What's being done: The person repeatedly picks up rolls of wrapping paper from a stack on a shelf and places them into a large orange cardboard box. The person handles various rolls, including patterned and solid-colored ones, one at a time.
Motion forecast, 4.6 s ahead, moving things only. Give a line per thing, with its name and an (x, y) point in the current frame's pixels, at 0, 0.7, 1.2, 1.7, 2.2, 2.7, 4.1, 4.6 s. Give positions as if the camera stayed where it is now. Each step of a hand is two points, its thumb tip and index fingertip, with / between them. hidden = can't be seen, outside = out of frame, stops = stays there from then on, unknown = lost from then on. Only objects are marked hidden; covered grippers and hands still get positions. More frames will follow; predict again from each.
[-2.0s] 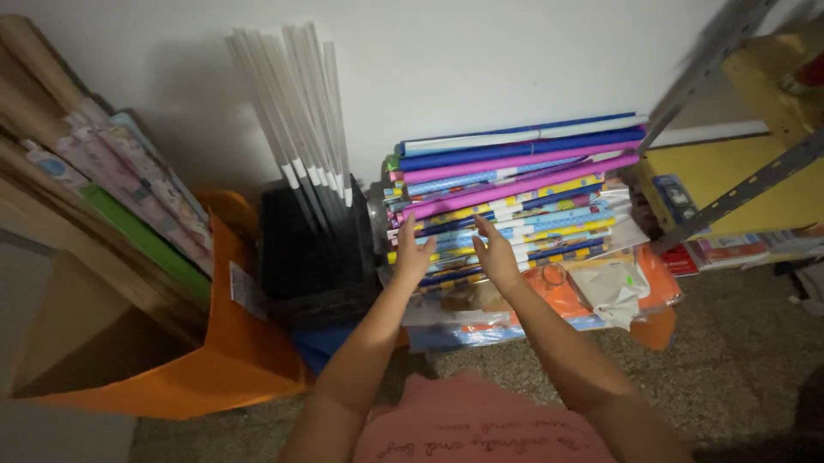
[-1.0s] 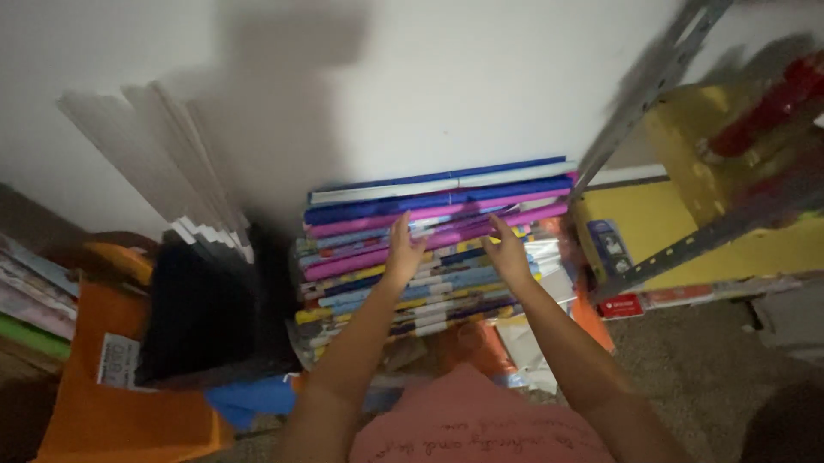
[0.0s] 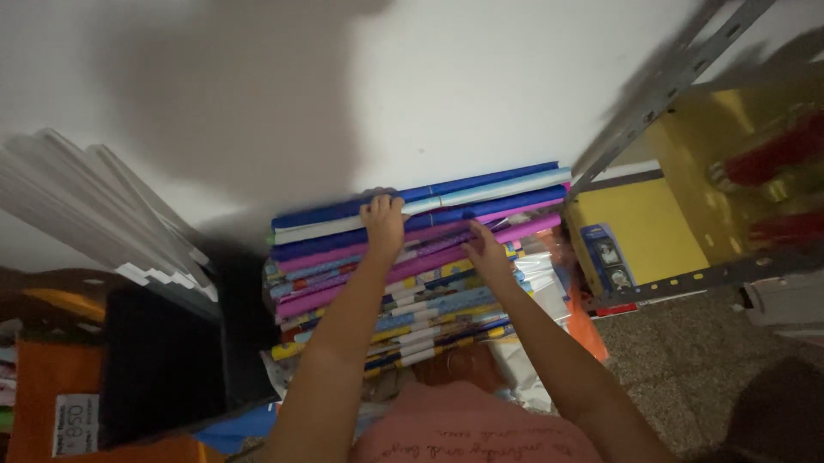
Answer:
light blue paper roll: (425, 205) (424, 216) (438, 245) (386, 284) (287, 371) (277, 394) outside (7, 380)
left hand: (409, 216)/(400, 202) (406, 223)/(403, 212) (407, 271)/(395, 250) (327, 321)/(314, 304) (150, 419)/(137, 403) outside (29, 454)/(28, 429) (39, 442)/(41, 420)
right hand: (463, 245)/(470, 219) (466, 222)/(469, 215) (466, 226)/(465, 227) (470, 235)/(468, 243) (443, 313)/(450, 337) (447, 313)/(464, 328) outside outside/(11, 382)

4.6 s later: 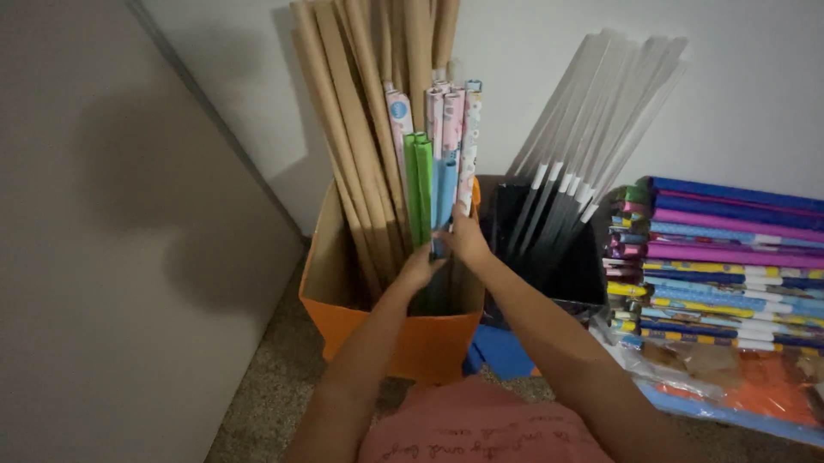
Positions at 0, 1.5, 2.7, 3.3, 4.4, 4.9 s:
light blue paper roll: (444, 206) (468, 205) stops
left hand: (451, 256)/(444, 245) (542, 256)/(523, 232) (650, 297)/(633, 275) (679, 293)/(665, 270) (706, 270)/(712, 250) (696, 277)/(709, 250)
right hand: (432, 232)/(454, 207) (552, 267)/(560, 239) (673, 327)/(688, 301) (716, 323)/(732, 300) (781, 318)/(786, 292) (805, 300)/(804, 289)

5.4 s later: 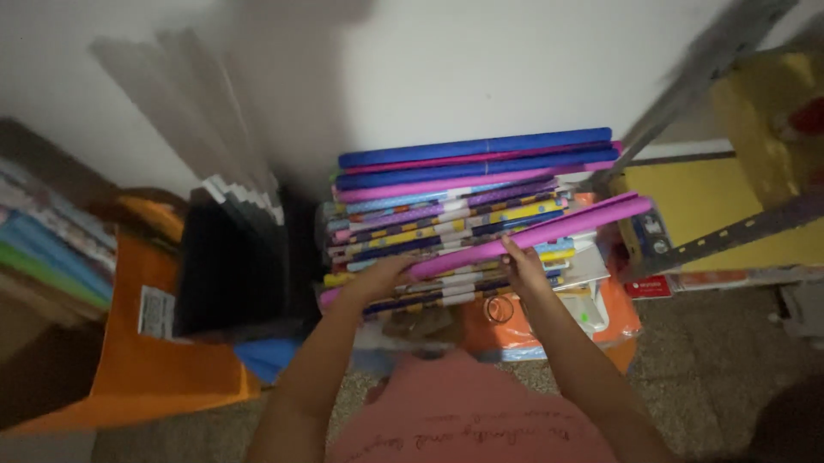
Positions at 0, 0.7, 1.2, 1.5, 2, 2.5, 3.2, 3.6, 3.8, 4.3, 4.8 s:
magenta paper roll: (489, 250) (456, 247) (311, 299) (246, 341) (229, 325) (188, 275) outside (67, 300) (51, 286) stops
left hand: (416, 280)/(419, 266) (308, 300)/(300, 278) (127, 363)/(112, 348) (48, 394)/(38, 378) (41, 383)/(24, 365) (4, 358)/(17, 346) outside/(27, 312) outside/(47, 299) outside/(48, 298) (15, 309)/(68, 292) (174, 293)/(204, 272)
right hand: (503, 237)/(509, 245) (486, 212)/(494, 223) (458, 224)/(454, 231) (410, 269)/(412, 275) (381, 253)/(385, 256) (277, 197)/(288, 189) outside (26, 272)/(48, 236) (44, 281)/(57, 242) (109, 294)/(118, 262) (248, 294)/(272, 262)

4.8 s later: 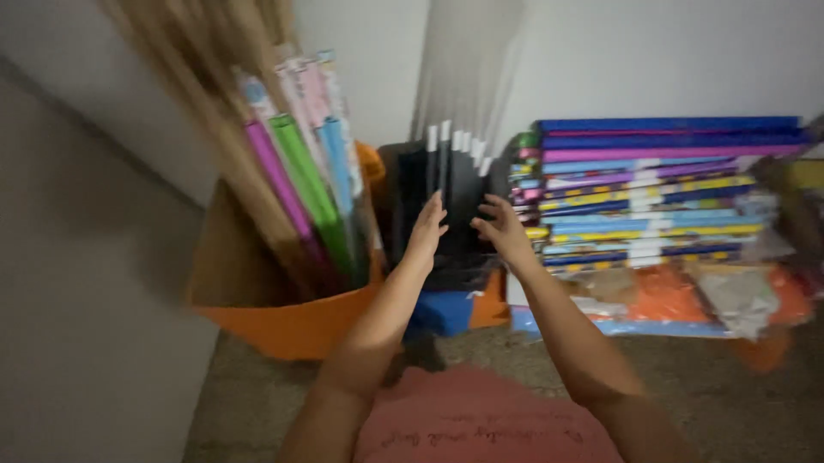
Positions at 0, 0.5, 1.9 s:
left hand: (437, 199)/(439, 194) (531, 208)/(525, 207) (575, 208)/(562, 204)
right hand: (475, 218)/(489, 195) (563, 239)/(576, 216) (652, 219)/(651, 210)

